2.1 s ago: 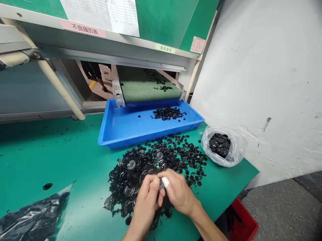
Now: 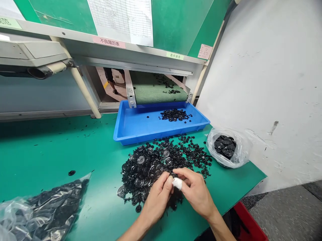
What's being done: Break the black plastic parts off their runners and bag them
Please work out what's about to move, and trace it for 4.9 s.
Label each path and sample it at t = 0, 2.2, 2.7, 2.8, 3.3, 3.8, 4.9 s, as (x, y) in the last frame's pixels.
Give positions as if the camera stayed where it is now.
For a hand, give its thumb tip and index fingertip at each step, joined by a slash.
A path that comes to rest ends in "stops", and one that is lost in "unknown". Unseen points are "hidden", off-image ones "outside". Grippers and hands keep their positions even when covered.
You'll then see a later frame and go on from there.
left hand: (173, 177)/(171, 190) (233, 149)/(228, 151) (252, 144)/(250, 140) (252, 144)/(249, 140) (189, 139)/(190, 138) (172, 177)/(172, 184) (152, 172)/(154, 177)
right hand: (177, 180)/(172, 175) (167, 159)/(167, 159) unknown

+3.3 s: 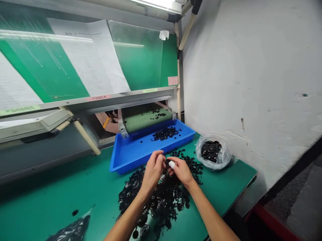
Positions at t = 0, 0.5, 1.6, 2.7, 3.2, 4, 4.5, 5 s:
handful of black plastic discs: hidden hidden (139, 204) hidden (144, 206) (141, 210) (148, 215) (149, 214)
black plastic disc: hidden hidden hidden hidden hidden (165, 180) (153, 204) (155, 202)
left hand: (165, 154)/(169, 153) (158, 193)/(159, 200) (141, 192)/(143, 197) (155, 208)/(156, 224) (143, 193)/(149, 193) (143, 193)/(146, 204) (151, 197)/(154, 206) (153, 201)/(159, 205)
right hand: (169, 161)/(166, 160) (160, 190)/(157, 192) (166, 176)/(160, 180) (163, 216)/(155, 217) (168, 181)/(162, 184) (171, 180)/(165, 185) (162, 205)/(152, 207) (162, 205)/(157, 206)

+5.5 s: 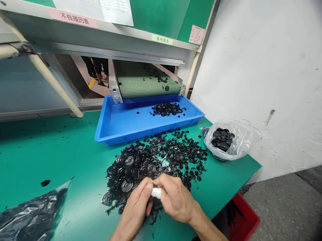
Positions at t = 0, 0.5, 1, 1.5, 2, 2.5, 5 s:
handful of black plastic discs: (149, 200) (150, 190) (153, 188) (152, 195) (150, 202) (156, 194) hidden
left hand: (154, 183)/(153, 198) (152, 178)/(154, 193) (152, 179)/(154, 190) (153, 182)/(155, 192) (157, 193)/(162, 199) (154, 185)/(160, 187) unknown
right hand: (162, 190)/(156, 194) (180, 168)/(169, 167) (188, 159)/(181, 160) (186, 162)/(178, 160) (181, 159)/(177, 157) (183, 156)/(179, 153) (181, 166)/(171, 165)

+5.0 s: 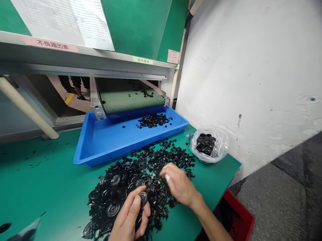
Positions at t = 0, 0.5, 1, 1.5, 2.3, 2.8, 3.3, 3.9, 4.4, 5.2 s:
handful of black plastic discs: hidden (133, 218) (136, 220) (133, 225) (135, 214) (132, 214) (128, 213) (122, 214) (135, 220) (137, 212)
black plastic disc: hidden hidden hidden hidden (160, 173) (139, 201) (134, 197) hidden hidden hidden
black plastic disc: hidden hidden hidden hidden hidden hidden hidden hidden (162, 170) (139, 203)
right hand: (169, 177)/(159, 177) (170, 161)/(164, 162) (169, 165)/(160, 164) (170, 164)/(163, 163) (158, 179)/(156, 174) (142, 197)/(141, 196) (142, 190)/(139, 188) (169, 175)/(159, 176) (168, 173)/(157, 171) (147, 197)/(139, 203)

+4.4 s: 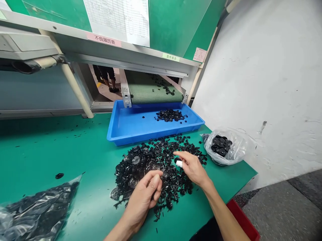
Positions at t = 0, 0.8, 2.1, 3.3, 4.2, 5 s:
handful of black plastic discs: (153, 193) (155, 188) (151, 186) (150, 188) (151, 193) (157, 194)
black plastic disc: (177, 160) (157, 181) (158, 177) hidden hidden hidden
black plastic disc: hidden hidden hidden hidden (175, 164) (165, 180)
left hand: (160, 175)/(163, 175) (162, 187)/(164, 177) (161, 179)/(161, 188) (154, 171)/(158, 168) (156, 173)/(157, 182) (164, 186)/(167, 187)
right hand: (183, 163)/(173, 159) (164, 178)/(157, 181) (170, 178)/(160, 172) (183, 171)/(172, 167) (178, 165)/(173, 163) (164, 182)/(163, 179)

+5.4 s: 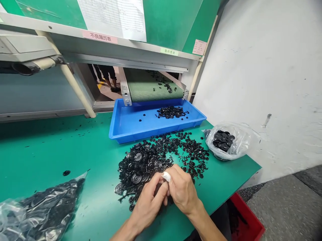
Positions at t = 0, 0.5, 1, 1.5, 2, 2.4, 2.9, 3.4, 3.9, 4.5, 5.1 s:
handful of black plastic discs: (158, 188) (157, 189) (137, 179) (140, 186) (153, 181) (151, 182) (153, 184) (148, 185) (130, 183) (146, 185) (144, 184)
black plastic disc: hidden hidden hidden (166, 158) (162, 171) (157, 174) (156, 177) (153, 173) hidden hidden hidden
black plastic disc: hidden hidden hidden hidden hidden hidden hidden hidden (151, 149) (152, 168) (155, 178)
left hand: (168, 183)/(169, 191) (169, 180)/(170, 188) (141, 164)/(144, 159) (146, 169)/(147, 166) (162, 174)/(163, 178) (159, 176)/(162, 179) (160, 179)/(163, 183) (152, 170)/(152, 176) (130, 162)/(132, 167) (149, 166)/(152, 174) (155, 173)/(155, 185)
right hand: (170, 174)/(165, 182) (171, 174)/(167, 174) (167, 164)/(160, 162) (165, 162)/(162, 157) (164, 168)/(163, 167) (165, 172)/(157, 169) (163, 172)/(158, 178) (164, 168)/(156, 168) (159, 150)/(150, 151) (163, 168)/(155, 173) (161, 184)/(153, 183)

